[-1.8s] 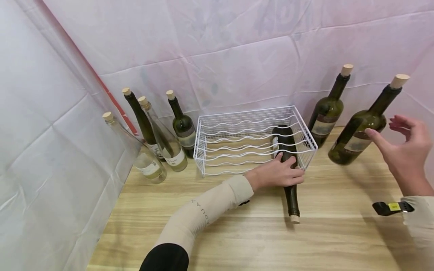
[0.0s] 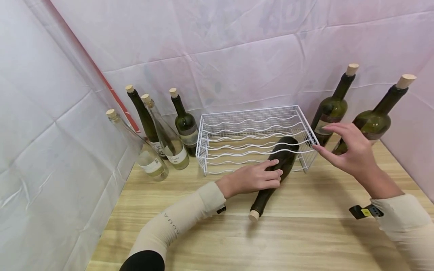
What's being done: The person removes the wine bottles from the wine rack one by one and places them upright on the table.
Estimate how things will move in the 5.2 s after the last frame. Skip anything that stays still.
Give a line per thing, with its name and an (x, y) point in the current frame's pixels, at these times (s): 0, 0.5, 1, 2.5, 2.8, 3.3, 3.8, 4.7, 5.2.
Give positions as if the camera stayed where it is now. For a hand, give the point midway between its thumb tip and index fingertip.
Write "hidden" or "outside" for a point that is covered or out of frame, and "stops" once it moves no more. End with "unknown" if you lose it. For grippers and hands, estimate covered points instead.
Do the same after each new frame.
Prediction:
tapered dark green wine bottle with white label: (275, 172) (271, 173) (267, 174) (249, 159) (248, 157) (248, 153) (248, 153) (256, 160) (263, 163)
left hand: (284, 181) (279, 182) (271, 179) (253, 158) (253, 156) (252, 155) (254, 155) (255, 160) (251, 155)
right hand: (332, 138) (324, 144) (311, 150) (271, 170) (268, 167) (264, 165) (264, 164) (269, 168) (276, 172)

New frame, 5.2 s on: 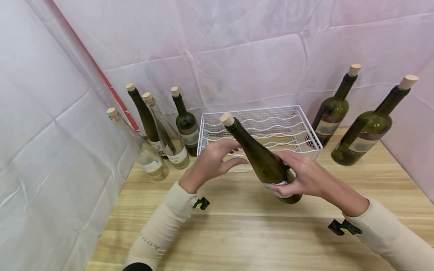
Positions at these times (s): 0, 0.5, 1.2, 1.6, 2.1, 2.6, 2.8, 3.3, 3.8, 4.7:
tapered dark green wine bottle with white label: (266, 163) (284, 153) (308, 140) (323, 136) (340, 127) (352, 124) (356, 124) (359, 126) (354, 133) (348, 135)
left hand: (254, 155) (232, 138) (209, 135) (207, 136) (206, 139) stops
right hand: (279, 172) (299, 165) (323, 158) (339, 157) (350, 152) (360, 149) (361, 149) (361, 147) (358, 149) (355, 152)

